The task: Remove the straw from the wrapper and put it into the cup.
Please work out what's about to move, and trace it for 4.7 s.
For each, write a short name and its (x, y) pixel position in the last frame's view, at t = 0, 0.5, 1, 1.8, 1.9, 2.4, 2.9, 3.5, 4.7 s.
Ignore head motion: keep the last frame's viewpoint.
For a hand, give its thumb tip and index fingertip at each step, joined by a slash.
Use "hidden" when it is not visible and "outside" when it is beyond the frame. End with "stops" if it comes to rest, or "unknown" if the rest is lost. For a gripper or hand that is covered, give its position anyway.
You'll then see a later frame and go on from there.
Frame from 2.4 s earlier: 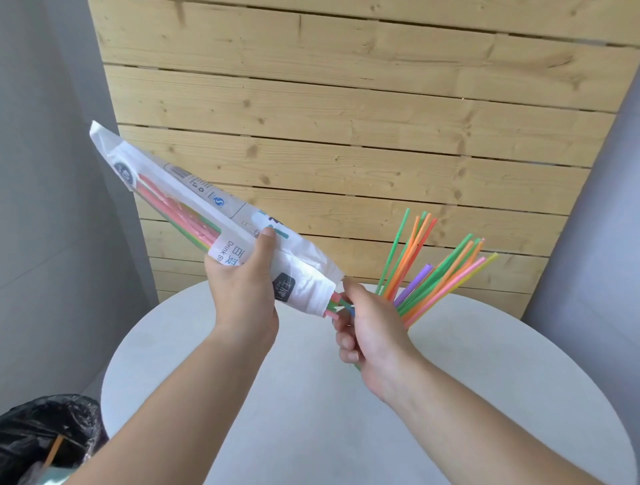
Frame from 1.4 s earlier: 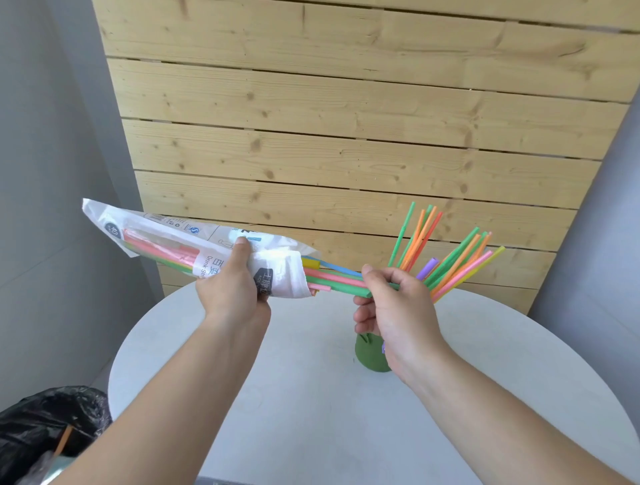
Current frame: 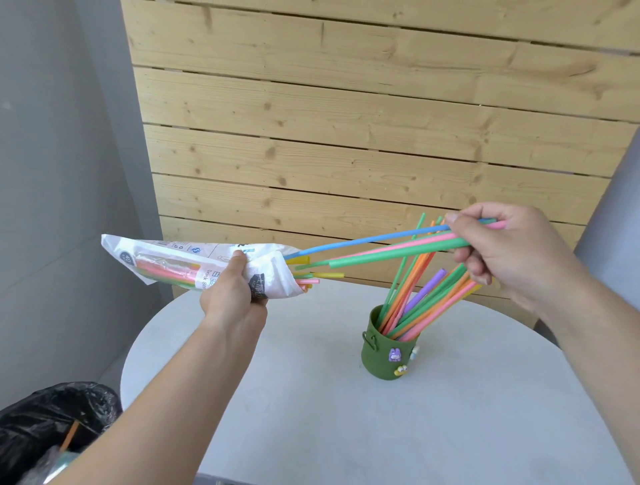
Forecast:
white plastic straw bag: (205, 266) (214, 264) (219, 266) (222, 265) (220, 265) (222, 265) (230, 262) (243, 211) (250, 271)
bunch of blue, pink and green straws: (392, 245) (469, 240) (441, 270) (409, 277) (404, 278) (403, 278) (411, 262) stops
bunch of yellow, pink and green straws: hidden hidden hidden hidden hidden hidden (323, 283) (352, 309) (350, 287)
left hand: (250, 250)/(239, 259) (256, 249)/(246, 257) (262, 254)/(252, 261) (263, 253)/(254, 261) (261, 253)/(252, 261) (263, 253)/(255, 261) (270, 251)/(264, 255) (296, 225)/(283, 226) (285, 261)/(284, 265)
right hand: (446, 213)/(445, 230) (505, 199)/(515, 214) (450, 231)/(469, 238) (398, 238)/(419, 229) (392, 242)/(413, 234) (389, 257)/(407, 240) (394, 228)/(398, 236) (349, 290)/(339, 311) (370, 260)/(389, 300)

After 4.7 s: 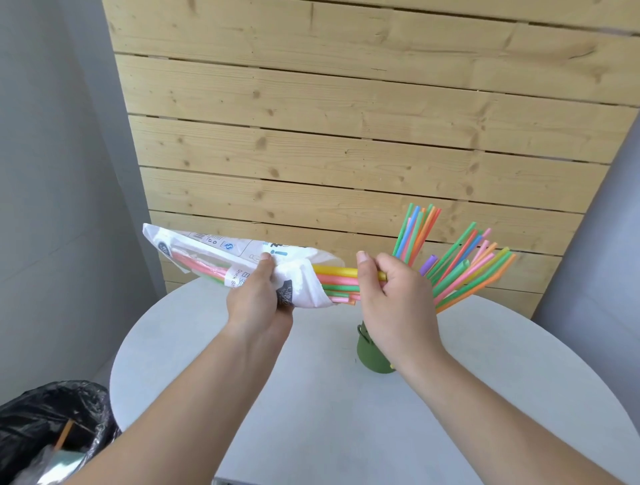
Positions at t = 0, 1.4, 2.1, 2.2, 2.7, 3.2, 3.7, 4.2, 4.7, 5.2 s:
white plastic straw bag: (240, 265) (219, 266) (221, 266) (221, 267) (223, 266) (225, 264) stops
bunch of yellow, pink and green straws: (342, 280) (417, 222) (474, 243) (464, 248) (458, 240) (461, 235) (455, 239) (458, 242) (447, 252) (424, 259)
left hand: (276, 254)/(276, 258) (258, 252)/(252, 257) (259, 252)/(253, 255) (259, 252)/(252, 256) (263, 253)/(256, 256) (264, 253)/(257, 259) (265, 252)/(258, 256) stops
right hand: (363, 252)/(383, 292) (489, 168)/(483, 196) (485, 184)/(501, 201) (474, 194)/(491, 208) (469, 189)/(493, 201) (468, 184)/(491, 193) (465, 191)/(487, 200) (466, 195)/(486, 205) (455, 214)/(475, 219) (410, 230)/(421, 229)

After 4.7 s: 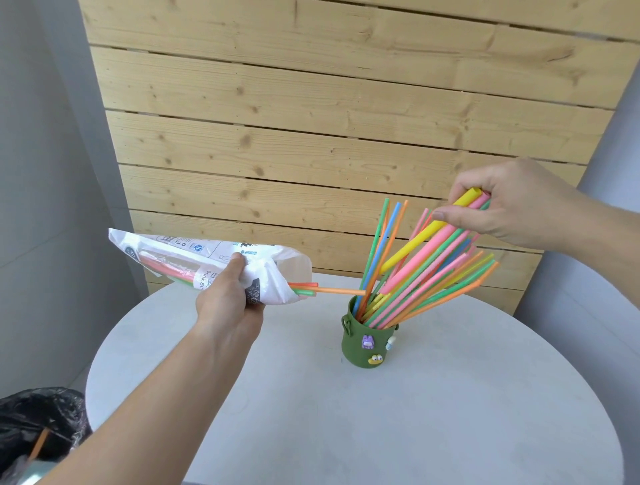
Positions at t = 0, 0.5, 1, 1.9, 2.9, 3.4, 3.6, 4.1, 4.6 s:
white plastic straw bag: (211, 265) (212, 265) (211, 264) (214, 264) (208, 246) (213, 194) (209, 193) (199, 229) (204, 232)
bunch of yellow, pink and green straws: (425, 252) (403, 259) (389, 260) (396, 254) stops
bunch of green, orange and pink straws: hidden hidden hidden hidden (310, 284) (334, 315) (337, 313) (328, 302) (331, 304)
left hand: (250, 253)/(245, 256) (250, 254)/(246, 257) (248, 253)/(244, 256) (250, 254)/(247, 259) (242, 231)/(242, 234) (268, 217)/(259, 212) (267, 216)/(257, 212) (244, 230)/(235, 219) (246, 234)/(238, 225)
right hand: (438, 213)/(458, 218) (394, 229)/(405, 228) (383, 231)/(393, 213) (380, 219)/(375, 198) (338, 247)/(341, 274) (330, 288)/(327, 309) (328, 288)/(326, 308) (328, 282)/(327, 302) (326, 287)/(333, 299)

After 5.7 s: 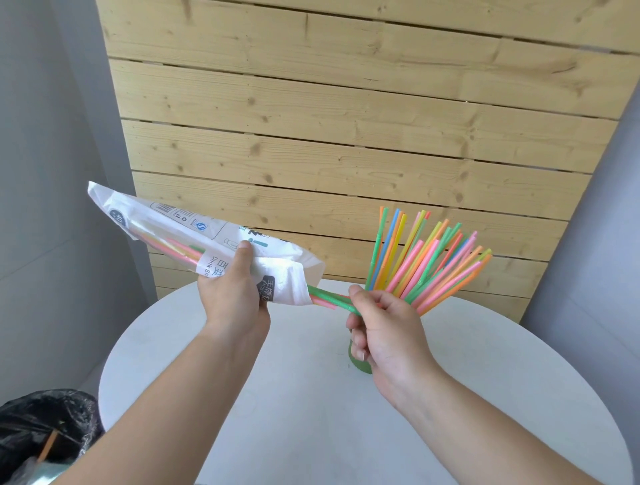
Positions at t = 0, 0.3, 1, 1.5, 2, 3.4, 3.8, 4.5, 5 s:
white plastic straw bag: (208, 246) (208, 247) (191, 255) (198, 256) (204, 258) (212, 256) (224, 230) (223, 219) (209, 248)
bunch of green, orange and pink straws: (334, 300) (335, 294) (388, 239) (447, 234) (440, 250) (401, 267) hidden hidden hidden
bunch of purple, yellow and pink straws: hidden hidden (307, 287) (309, 290) (312, 293) (317, 293) (333, 303) (346, 314) (336, 285)
left hand: (251, 241)/(241, 236) (252, 240)/(244, 240) (240, 245)/(231, 250) (242, 247)/(233, 252) (247, 249)/(240, 253) (251, 246)/(246, 252) (263, 226)/(260, 223) (270, 229)/(265, 220) (252, 239)/(249, 240)
right hand: (351, 287)/(351, 303) (351, 275)/(353, 294) (449, 204)/(459, 218) (499, 183)/(505, 198) (462, 203)/(477, 213) (416, 172)/(407, 174) (347, 278)/(323, 310) (341, 296)/(330, 314) (356, 274)/(355, 287)

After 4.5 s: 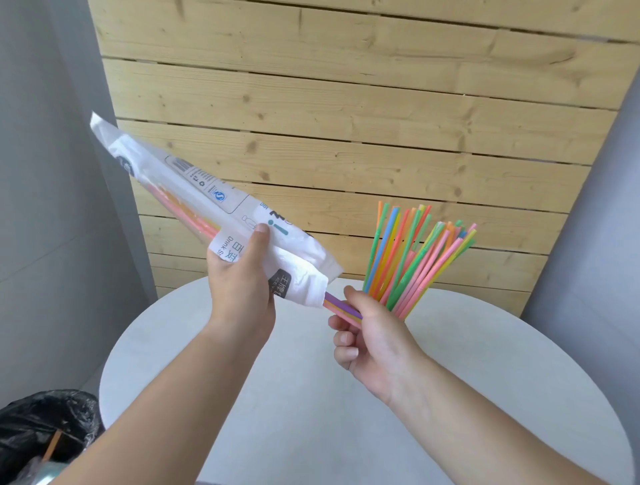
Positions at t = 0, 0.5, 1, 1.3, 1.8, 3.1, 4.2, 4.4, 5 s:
white plastic straw bag: (218, 217) (206, 247) (210, 248) (202, 250) (203, 251) (220, 250) (243, 210) (247, 212) (280, 183)
bunch of purple, yellow and pink straws: (343, 310) (333, 281) (337, 282) (374, 247) (453, 239) (392, 266) hidden hidden hidden
bunch of orange, yellow and pink straws: hidden hidden hidden hidden (169, 260) (188, 252) (221, 211) (230, 212) (269, 209)
left hand: (265, 226)/(261, 218) (248, 237)/(246, 238) (252, 240)/(251, 241) (246, 240)/(242, 240) (246, 239)/(243, 240) (254, 239)/(254, 237) (276, 222)/(272, 214) (281, 221)/(278, 215) (304, 214)/(302, 209)
right hand: (339, 293)/(327, 310) (353, 270)/(352, 283) (364, 269)/(364, 283) (415, 221)/(419, 235) (484, 194)/(494, 207) (375, 229)/(388, 206) (349, 258)/(311, 264) (351, 274)/(316, 271) (333, 310)/(317, 305)

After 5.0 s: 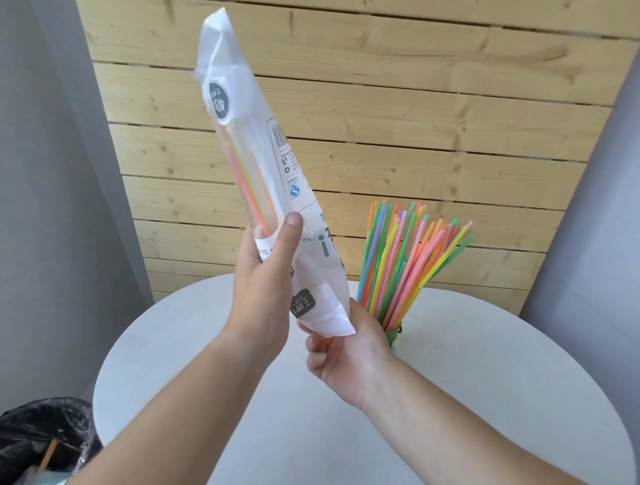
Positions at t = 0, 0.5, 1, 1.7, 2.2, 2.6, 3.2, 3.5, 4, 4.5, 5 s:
white plastic straw bag: (272, 185) (251, 190) (266, 182) (235, 177) (234, 192) (238, 184) (220, 173) (191, 193) (167, 209) (150, 222) (180, 223)
bunch of orange, yellow and pink straws: (261, 212) (244, 218) (260, 221) (238, 219) (256, 249) (262, 254) (271, 261) (318, 304) (327, 280) (377, 254) (441, 238)
left hand: (296, 217)/(296, 211) (275, 204)/(287, 210) (297, 217)/(289, 209) (271, 205)/(274, 195) (271, 209)/(281, 208) (265, 203)/(274, 199) (258, 199)/(271, 193) (230, 207)/(242, 202) (209, 212)/(219, 212) (190, 213)/(202, 214) (214, 216)/(230, 217)
right hand: (329, 313)/(313, 308) (329, 313)/(310, 313) (333, 296)/(300, 305) (331, 294)/(305, 304) (334, 287)/(314, 302) (322, 308)/(308, 309) (329, 296)/(309, 307) (324, 296)/(319, 306) (360, 292)/(362, 289) (433, 245)/(438, 241) (480, 213)/(486, 204)

